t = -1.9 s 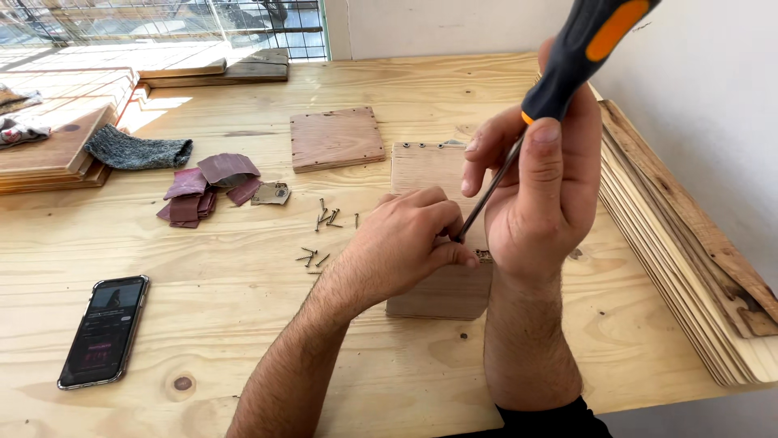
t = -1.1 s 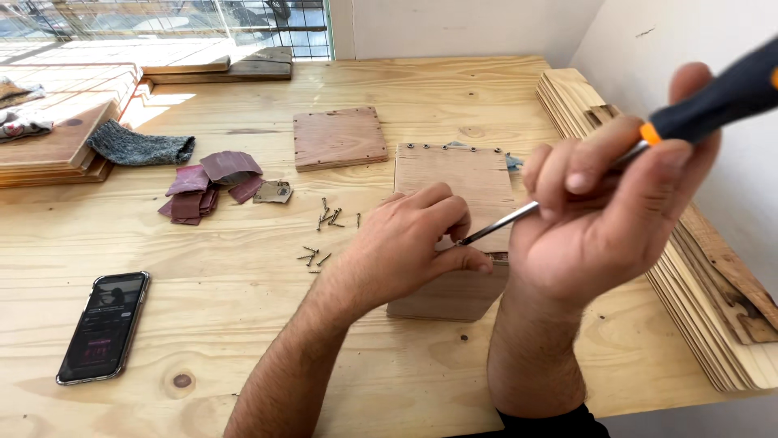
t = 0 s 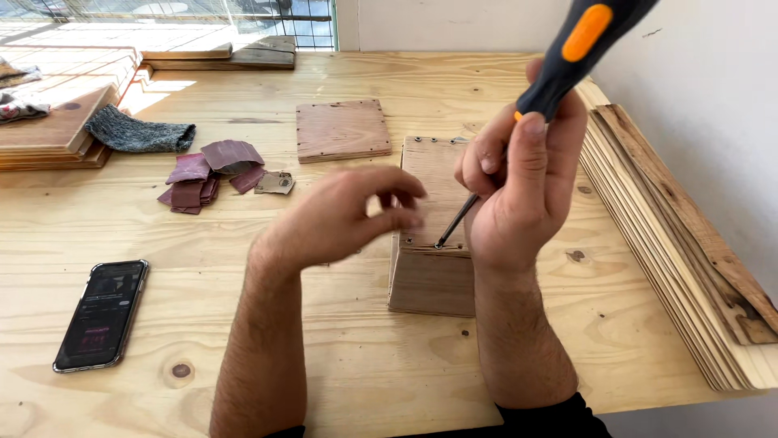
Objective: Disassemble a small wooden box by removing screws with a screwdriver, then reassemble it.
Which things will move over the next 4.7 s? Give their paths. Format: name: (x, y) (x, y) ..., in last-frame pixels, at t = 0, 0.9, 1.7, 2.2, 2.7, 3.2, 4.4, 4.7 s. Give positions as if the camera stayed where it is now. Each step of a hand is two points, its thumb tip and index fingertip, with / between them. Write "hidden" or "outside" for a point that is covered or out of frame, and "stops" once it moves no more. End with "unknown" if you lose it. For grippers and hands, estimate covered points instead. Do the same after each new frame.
black and orange screwdriver: (528, 111) (527, 130) (565, 146) (553, 144) (525, 132) (525, 131) (525, 144) (525, 138)
left hand: (418, 215)/(412, 204) (443, 237)/(448, 242) (441, 239)/(451, 241) (448, 240)/(449, 239) (446, 237)/(436, 234) (449, 240)/(438, 233) (460, 249)/(438, 237) (460, 253)/(440, 242)
right hand: (539, 119)/(532, 70) (531, 129)/(543, 117) (559, 136)/(560, 129) (559, 139)/(556, 127) (550, 131)/(518, 104) (554, 129)/(539, 111) (591, 141)/(513, 121) (584, 144)/(509, 115)

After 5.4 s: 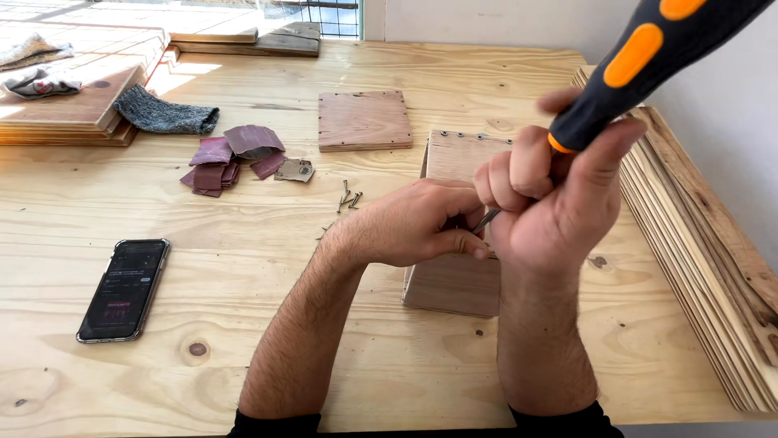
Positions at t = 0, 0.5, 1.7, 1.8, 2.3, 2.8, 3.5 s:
black and orange screwdriver: (565, 137) (568, 150) (568, 148) (575, 155) (572, 153) (576, 140) (577, 153)
left hand: (488, 256)/(461, 232) (489, 260)/(458, 232) (491, 261)/(451, 229) (491, 262)/(452, 229) (491, 260)/(453, 229) (477, 247)/(472, 247) (482, 253)/(462, 239)
right hand: (635, 146)/(542, 113) (647, 140)/(550, 127) (637, 149)/(560, 123) (655, 147)/(550, 128) (638, 158)/(558, 129) (632, 152)/(571, 118) (650, 161)/(569, 125)

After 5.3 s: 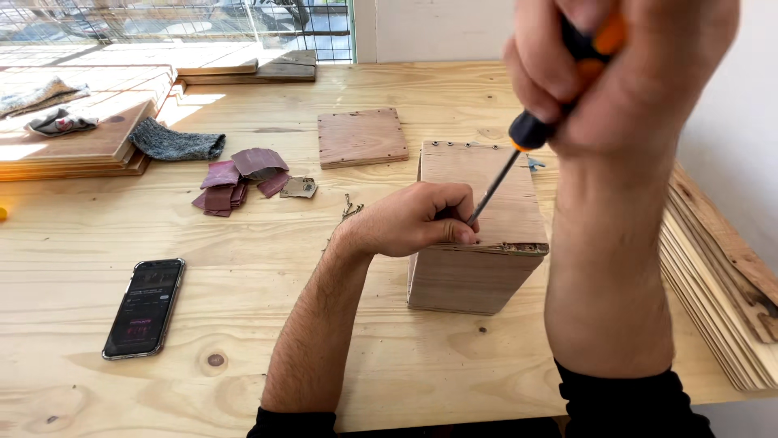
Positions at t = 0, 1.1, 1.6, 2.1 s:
black and orange screwdriver: (524, 139) (513, 97) (526, 97) (523, 111)
left hand: (473, 235)/(457, 229) (480, 237)/(468, 223) (479, 236)/(475, 230) (475, 240)/(467, 222)
right hand: outside/(623, 2) (514, 138)/(527, 149) (528, 147)/(538, 158) (552, 2)/(563, 25)

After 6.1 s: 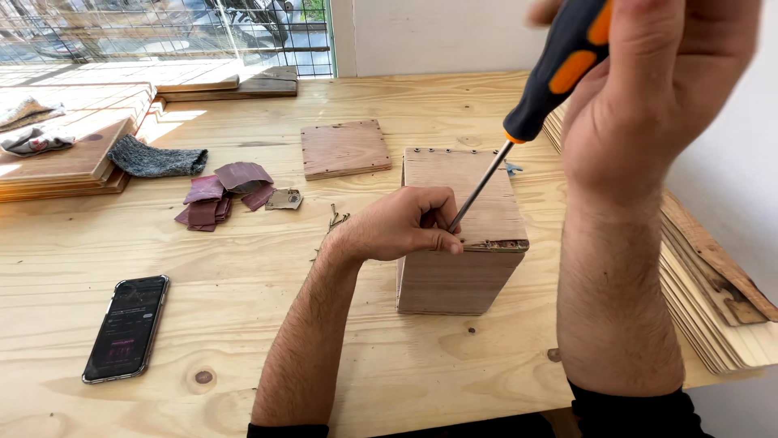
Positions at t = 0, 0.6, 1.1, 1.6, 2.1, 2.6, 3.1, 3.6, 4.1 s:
black and orange screwdriver: hidden (520, 113) (511, 111) (501, 92) (469, 96) (429, 86) (520, 99) (522, 106) (540, 117)

